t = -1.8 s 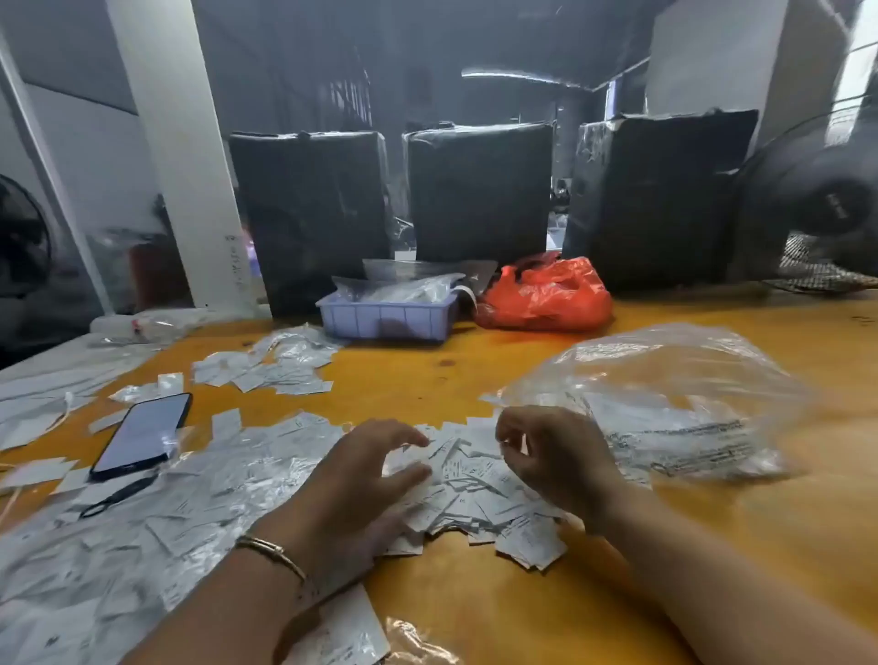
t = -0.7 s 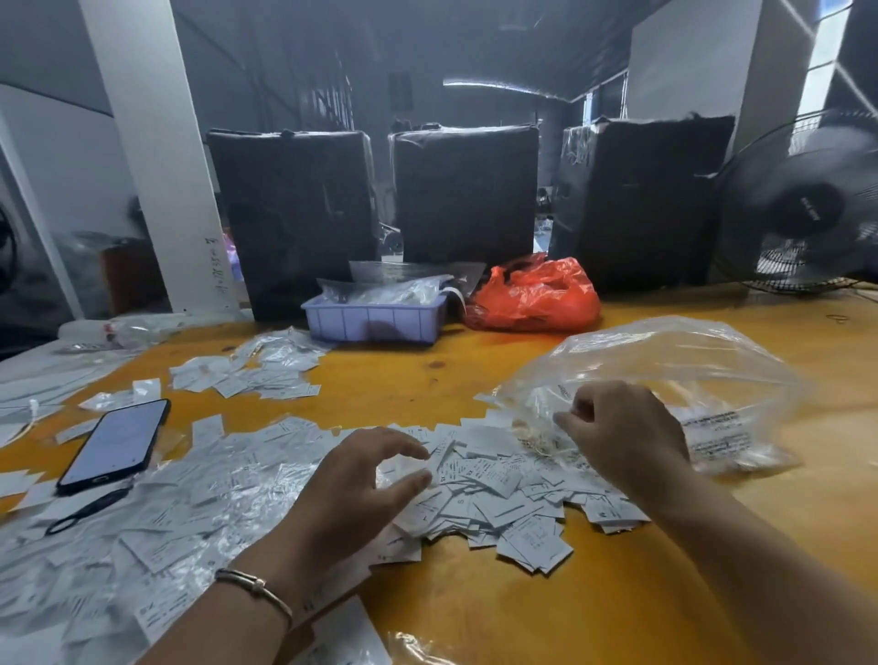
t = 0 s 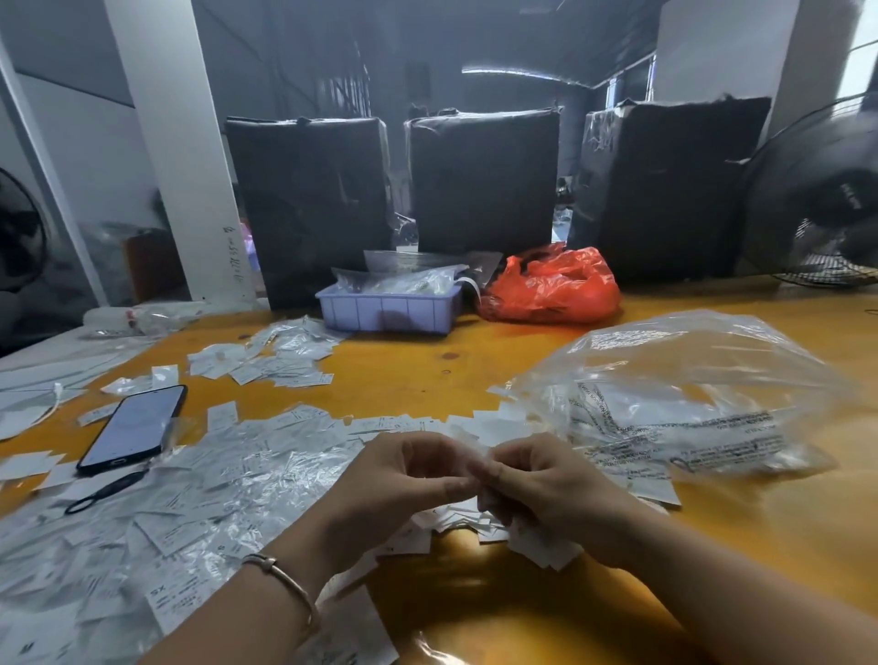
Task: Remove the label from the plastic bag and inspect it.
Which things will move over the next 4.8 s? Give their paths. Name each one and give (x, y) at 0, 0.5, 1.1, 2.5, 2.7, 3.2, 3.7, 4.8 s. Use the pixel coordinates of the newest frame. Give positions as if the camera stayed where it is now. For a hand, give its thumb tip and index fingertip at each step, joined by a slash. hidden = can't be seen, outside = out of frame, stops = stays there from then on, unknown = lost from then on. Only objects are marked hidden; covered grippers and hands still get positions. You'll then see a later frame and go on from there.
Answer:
small clear plastic sleeve: (469, 459) (443, 454) (446, 452) (454, 471) (459, 470) (456, 457) (470, 470) (473, 477)
white printed label: hidden hidden (504, 463) (503, 407) (493, 408) (519, 386) (493, 437) (487, 428)
left hand: (478, 485)/(483, 468) (432, 465)/(423, 468) (442, 451)/(442, 457) (462, 473)/(462, 473) (467, 477)/(459, 474) (463, 463)/(456, 461) (485, 489)/(477, 478) (479, 492)/(477, 482)
right hand: (465, 456)/(479, 504) (480, 481)/(501, 447) (503, 472)/(508, 455) (518, 407)/(510, 381) (508, 409)/(504, 407) (533, 396)/(525, 335) (482, 455)/(487, 461) (500, 424)/(495, 420)

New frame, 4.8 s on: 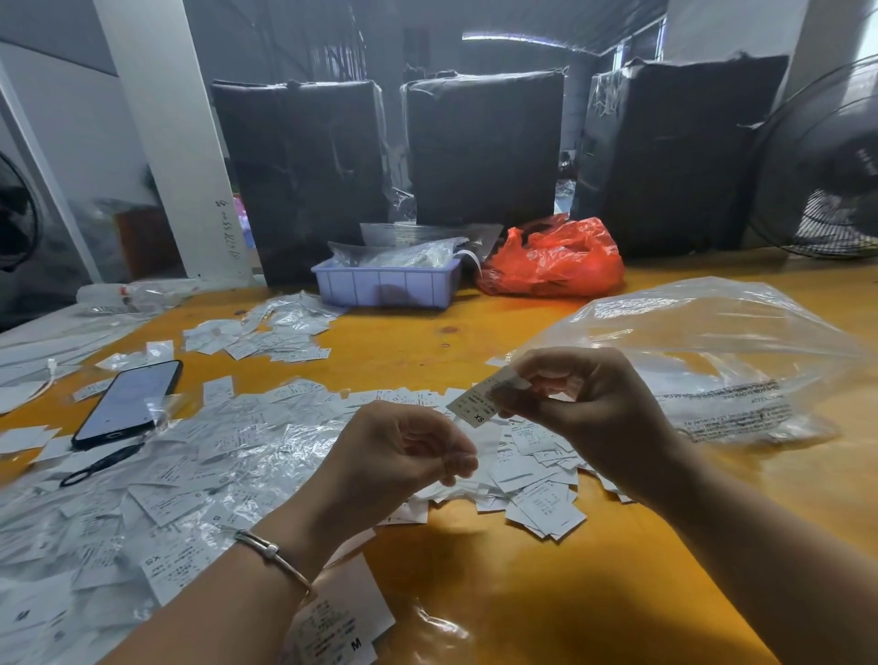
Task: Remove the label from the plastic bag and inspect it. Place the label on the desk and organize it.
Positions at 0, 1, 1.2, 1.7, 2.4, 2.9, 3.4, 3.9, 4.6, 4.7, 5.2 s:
small clear plastic sleeve: (471, 447) (469, 445) (462, 449) (436, 461) hidden hidden hidden hidden hidden hidden hidden
white printed label: (484, 396) (476, 435) (462, 447) (432, 465) hidden hidden hidden hidden hidden hidden hidden
small clear plastic sleeve: hidden hidden hidden hidden hidden hidden hidden hidden (456, 440) (436, 434) (433, 431)
left hand: (476, 462)/(475, 452) (465, 448)/(468, 451) (459, 447)/(462, 448) (437, 437)/(452, 426) (298, 419)/(316, 432) (371, 431)/(393, 421) (390, 436)/(413, 431) (392, 430)/(413, 429) (442, 445)/(445, 431) (430, 434)/(432, 432) (440, 424)/(426, 430)
right hand: (498, 392)/(492, 389) (497, 415)/(486, 396) (488, 429)/(478, 421) (483, 424)/(475, 423) (637, 395)/(638, 394) (622, 381)/(630, 361) (628, 393)/(608, 355) (638, 369)/(628, 371) (470, 432)/(466, 420) (481, 427)/(472, 392) (468, 439)/(458, 404)

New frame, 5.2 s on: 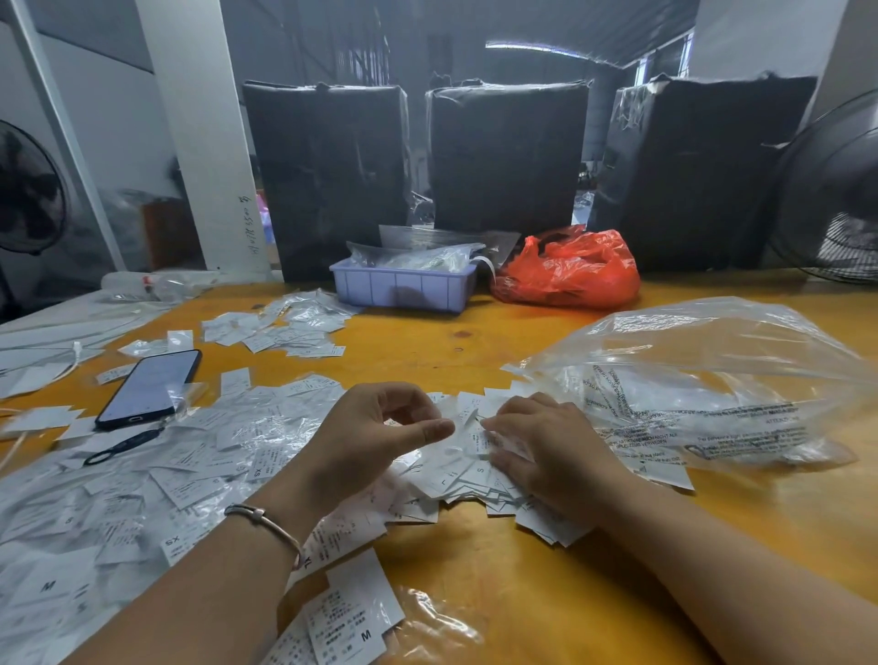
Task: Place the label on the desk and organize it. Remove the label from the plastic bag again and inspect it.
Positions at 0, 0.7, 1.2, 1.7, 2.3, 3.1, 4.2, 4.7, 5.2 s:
small clear plastic sleeve: (449, 432) (446, 433) (462, 432) (465, 436) (470, 449) (472, 473) (458, 467) (396, 445) hidden
white printed label: (487, 441) (517, 405) (523, 376) (500, 386) (488, 410) (498, 450) (456, 469) (394, 446) hidden
left hand: (456, 426)/(441, 431) (450, 430)/(442, 431) (470, 441)/(454, 442) (478, 454)/(459, 446) (483, 470)/(465, 457) (484, 474)/(472, 475) (476, 448)/(472, 446) (411, 405)/(431, 416) (370, 436)/(390, 441)
right hand: (481, 442)/(472, 407) (517, 409)/(520, 408) (526, 380)/(530, 372) (515, 386)/(509, 385) (504, 402)/(497, 397) (510, 438)/(506, 440) (477, 456)/(461, 437) (627, 394)/(603, 372) (636, 404)/(639, 409)

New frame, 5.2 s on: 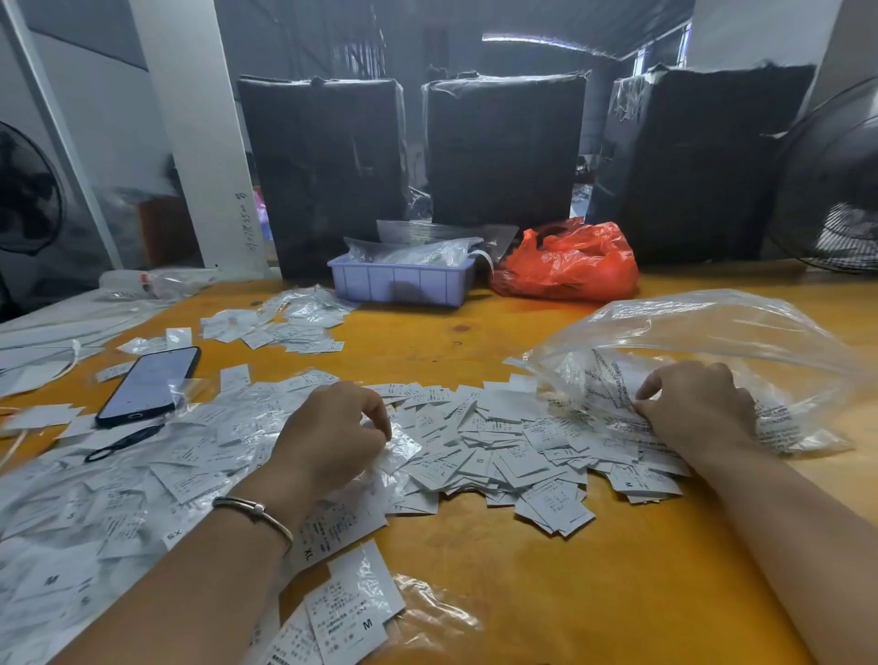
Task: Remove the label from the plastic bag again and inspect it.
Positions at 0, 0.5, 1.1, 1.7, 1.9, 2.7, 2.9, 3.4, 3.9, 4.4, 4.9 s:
small clear plastic sleeve: hidden hidden (607, 381) (485, 418) (464, 421) (441, 423) (444, 421) (445, 409) (464, 423) (471, 423) (474, 424)
white size S label: hidden hidden hidden hidden hidden hidden (495, 451) (538, 372) (533, 365) (527, 363) (532, 373)
left hand: (370, 429)/(390, 433) (398, 416)/(423, 412) (418, 419)/(440, 418) (474, 434)/(481, 405) (457, 429)/(459, 427) (432, 436)/(442, 408) (438, 426)/(444, 420) (460, 415)/(452, 395) (471, 441)/(462, 433) (482, 440)/(461, 428) (475, 426)/(472, 418)
right hand: (635, 394)/(638, 400) (636, 375)/(645, 364) (610, 356)/(611, 364) (494, 416)/(507, 448) (499, 406)/(508, 438) (486, 452)/(497, 459) (492, 458)/(486, 466) (552, 365)/(550, 354) (544, 371)/(542, 331) (519, 382)/(545, 281) (544, 368)/(519, 339)

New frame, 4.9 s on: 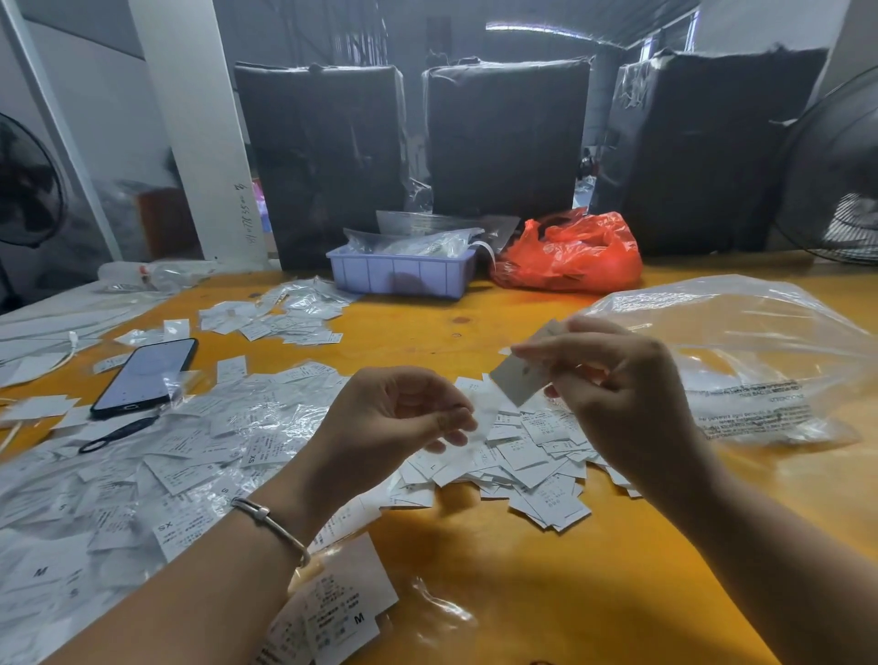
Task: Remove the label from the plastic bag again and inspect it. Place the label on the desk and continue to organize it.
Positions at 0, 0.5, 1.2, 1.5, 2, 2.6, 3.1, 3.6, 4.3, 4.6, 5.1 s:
small clear plastic sleeve: (469, 415) (472, 424) (483, 419) (475, 424) (473, 439) (476, 449) (465, 454) (466, 439) (447, 444) (400, 426) hidden
white size S label: (530, 363) (514, 430) (542, 341) (527, 338) (502, 371) (503, 386) (515, 396) (485, 411) (446, 445) (400, 426) hidden
left hand: (471, 418)/(468, 410) (472, 428)/(467, 419) (477, 429)/(476, 402) (476, 428)/(472, 415) (483, 437)/(477, 430) (482, 441)/(483, 438) (478, 440)/(476, 439) (477, 426)/(474, 435) (472, 418)/(476, 419) (396, 384)/(420, 389) (368, 399)/(386, 412)
right hand: (542, 359)/(517, 329) (491, 416)/(492, 419) (540, 343)/(556, 256) (527, 347)/(565, 251) (509, 377)/(518, 284) (508, 375)/(511, 313) (520, 396)/(496, 339) (507, 388)/(497, 369) (505, 406)/(477, 397) (614, 377)/(596, 354) (637, 381)/(644, 386)

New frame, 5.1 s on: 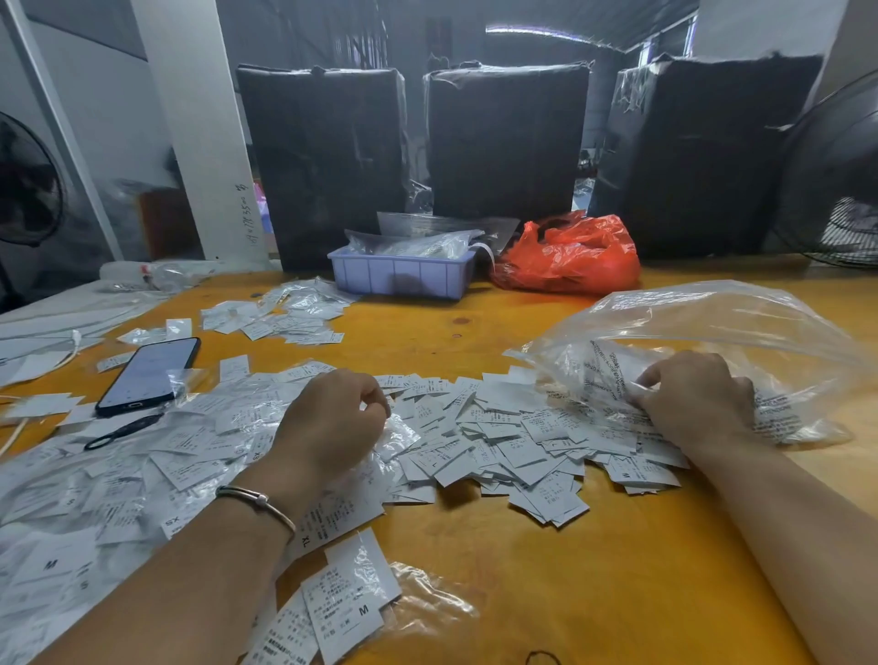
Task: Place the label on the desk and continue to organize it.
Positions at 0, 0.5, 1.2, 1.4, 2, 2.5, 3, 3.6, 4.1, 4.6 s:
small clear plastic sleeve: hidden (544, 383) (454, 418) (452, 420) (459, 411) (466, 413) (469, 423) (458, 429) (388, 421) hidden
white printed label: hidden hidden (541, 426) (539, 426) (522, 364) (497, 379) (491, 412) (458, 429) (388, 421) hidden
left hand: (371, 398)/(389, 410) (457, 410)/(457, 388) (449, 428)/(444, 423) (447, 437)/(435, 422) (455, 423)/(453, 419) (466, 426)/(459, 415) (467, 425)/(467, 418) (470, 418)/(472, 413) (389, 388)/(406, 393) (368, 407)/(392, 417)
right hand: (635, 381)/(642, 386) (550, 373)/(562, 393) (528, 408)/(583, 423) (512, 426)/(555, 419) (533, 365)/(543, 358) (510, 374)/(516, 373) (505, 405)/(504, 399) (489, 419)/(479, 408) (645, 376)/(643, 366) (657, 381)/(646, 394)

